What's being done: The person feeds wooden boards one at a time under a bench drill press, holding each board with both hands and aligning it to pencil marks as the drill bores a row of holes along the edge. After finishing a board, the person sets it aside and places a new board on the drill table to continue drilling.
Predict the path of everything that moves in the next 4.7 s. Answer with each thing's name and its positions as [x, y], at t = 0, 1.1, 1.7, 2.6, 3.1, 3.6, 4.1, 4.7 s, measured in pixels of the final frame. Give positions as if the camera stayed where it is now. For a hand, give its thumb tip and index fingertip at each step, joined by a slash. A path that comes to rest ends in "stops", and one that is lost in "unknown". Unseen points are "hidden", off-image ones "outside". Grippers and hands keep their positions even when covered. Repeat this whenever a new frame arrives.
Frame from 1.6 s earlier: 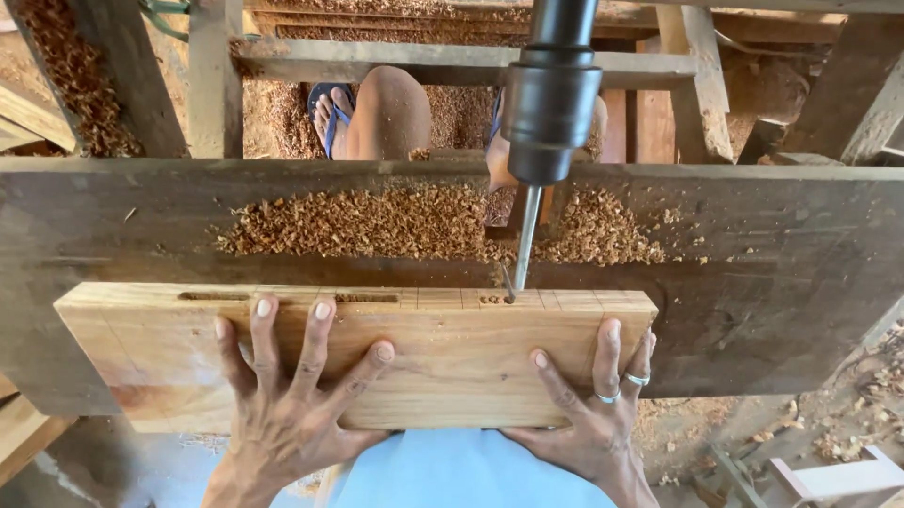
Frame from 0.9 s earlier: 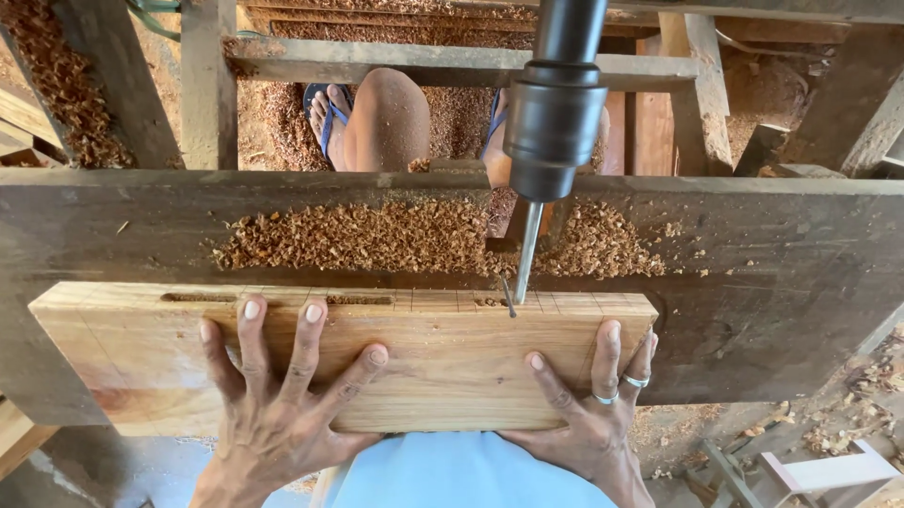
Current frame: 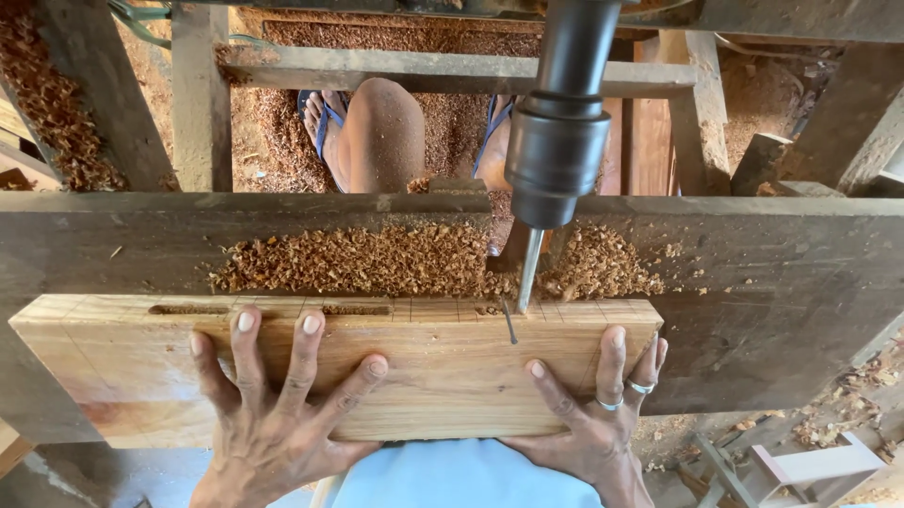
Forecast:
light wooden board with slots along its edge: [347, 367] [369, 376] [369, 370] [362, 371] stops
left hand: [393, 450]/[379, 363] [407, 449]/[398, 375] [405, 447]/[403, 369] [396, 450]/[399, 372] [397, 445]/[403, 366] [399, 444]/[396, 367] [397, 440]/[396, 368] [391, 442]/[394, 360]
right hand: [499, 440]/[534, 368] [508, 450]/[544, 383] stops

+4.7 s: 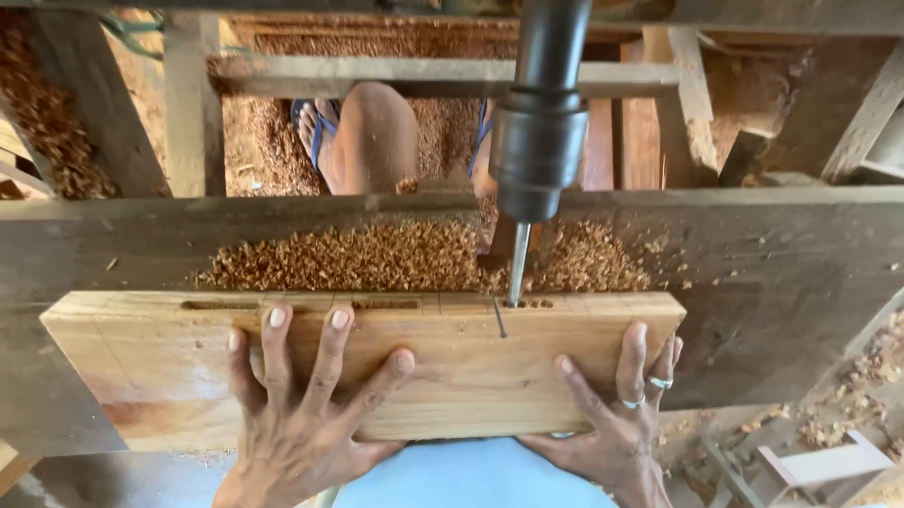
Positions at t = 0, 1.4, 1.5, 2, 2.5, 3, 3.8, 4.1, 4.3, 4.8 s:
light wooden board with slots along its edge: [371, 367] [373, 379] [373, 377] [374, 376] [374, 374] [374, 379] [373, 374] [370, 379] [373, 377] [366, 386]
left hand: [406, 437]/[408, 352] [417, 449]/[408, 372] [416, 451]/[409, 372] [417, 448]/[407, 371] [414, 446]/[410, 364] [414, 447]/[410, 373] [410, 436]/[408, 363] [410, 455]/[413, 373] [407, 466]/[417, 381] [409, 458]/[419, 378]

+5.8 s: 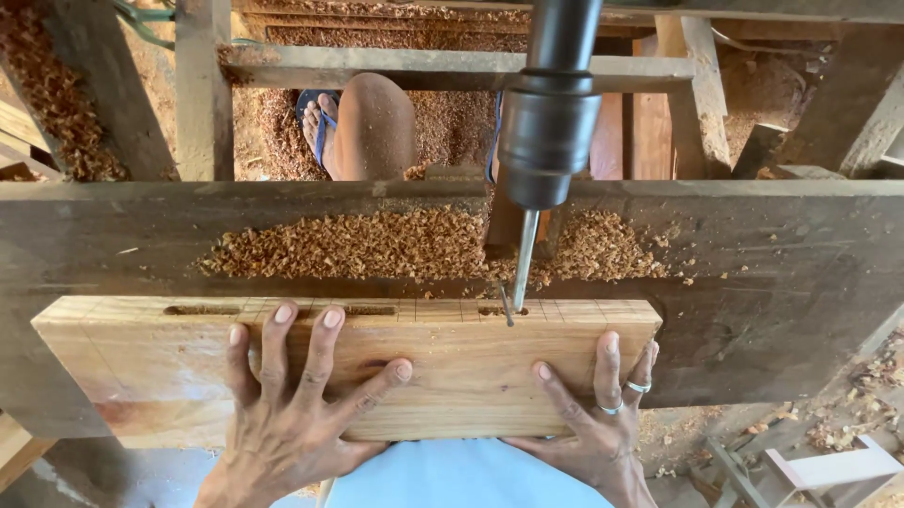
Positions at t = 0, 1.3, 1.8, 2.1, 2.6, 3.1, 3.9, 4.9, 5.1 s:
light wooden board with slots along its edge: [356, 370] [352, 366] [350, 367] [351, 365] [356, 368] [337, 365] [360, 372] [355, 369] [361, 384]
left hand: [401, 452]/[403, 369] [398, 455]/[404, 369] [400, 449]/[404, 365] [395, 436]/[408, 359] [386, 453]/[408, 371] [393, 451]/[408, 360] [405, 454]/[418, 367] [428, 454]/[432, 353] [434, 463]/[431, 371]
right hand: [503, 441]/[538, 372] [506, 440]/[541, 369] [506, 438]/[540, 368] [511, 433]/[547, 360] [532, 438]/[549, 354] [512, 432]/[521, 367] [528, 448]/[526, 374] [527, 442]/[522, 370] [522, 456]/[516, 387]

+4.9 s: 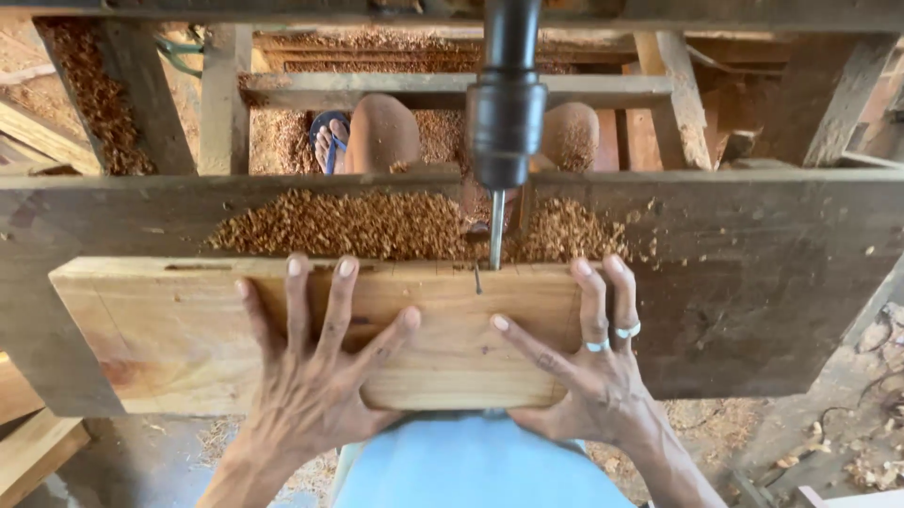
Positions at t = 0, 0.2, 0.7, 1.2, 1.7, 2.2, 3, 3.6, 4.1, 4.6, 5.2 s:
light wooden board with slots along its edge: [346, 336] [352, 350] [329, 346] [329, 344] [327, 339] [328, 334] [324, 333] [329, 331] [330, 355] [328, 346] [327, 347]
left hand: [417, 423]/[415, 315] [423, 432]/[415, 333] [416, 421]/[414, 329] [419, 418]/[413, 326] [421, 416]/[415, 321] [422, 413]/[416, 322] [422, 408]/[415, 319] [417, 410]/[413, 316] [415, 432]/[417, 341] stops
right hand: [514, 414]/[501, 334] [509, 427]/[496, 350] [507, 417]/[495, 349] [507, 415]/[494, 348] [505, 413]/[496, 341] [504, 399]/[492, 335] [506, 403]/[494, 334] [509, 400]/[492, 326] [510, 424]/[496, 358] [512, 420]/[497, 352] [509, 418]/[497, 350]

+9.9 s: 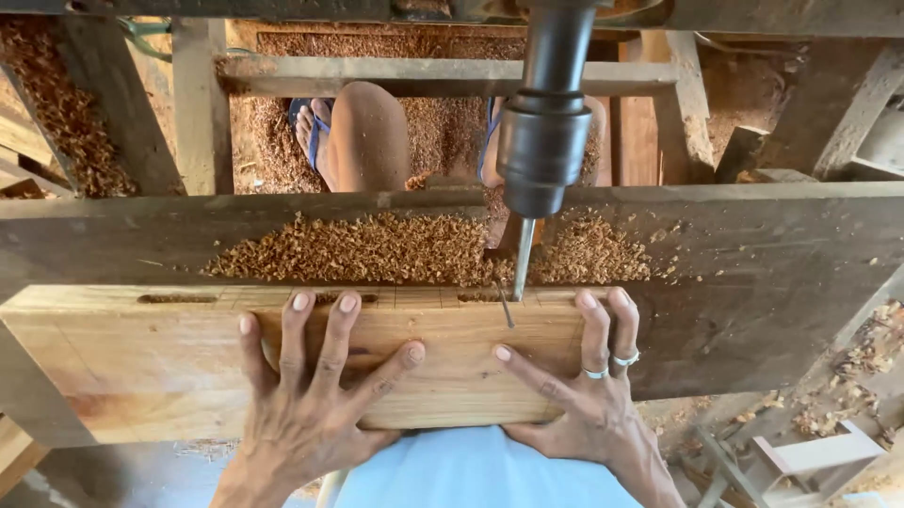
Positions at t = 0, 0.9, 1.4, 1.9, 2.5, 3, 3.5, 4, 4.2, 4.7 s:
light wooden board with slots along its edge: [321, 361] [382, 368] [362, 376] [370, 364] [378, 365] [396, 400] [383, 422] [382, 392] [361, 431] [449, 456]
left hand: [408, 438]/[421, 353] [444, 445]/[464, 364] [442, 449]/[449, 367] [443, 444]/[447, 352] [443, 437]/[461, 351] [473, 454]/[478, 370] [412, 429]/[435, 401] [419, 444]/[441, 424] [426, 487]/[441, 431] [487, 499]/[528, 444]
right hand: [508, 424]/[500, 363] [550, 435]/[544, 373] [537, 432]/[530, 371] [540, 431]/[528, 364] [544, 430]/[546, 365] [554, 455]/[563, 387] unknown

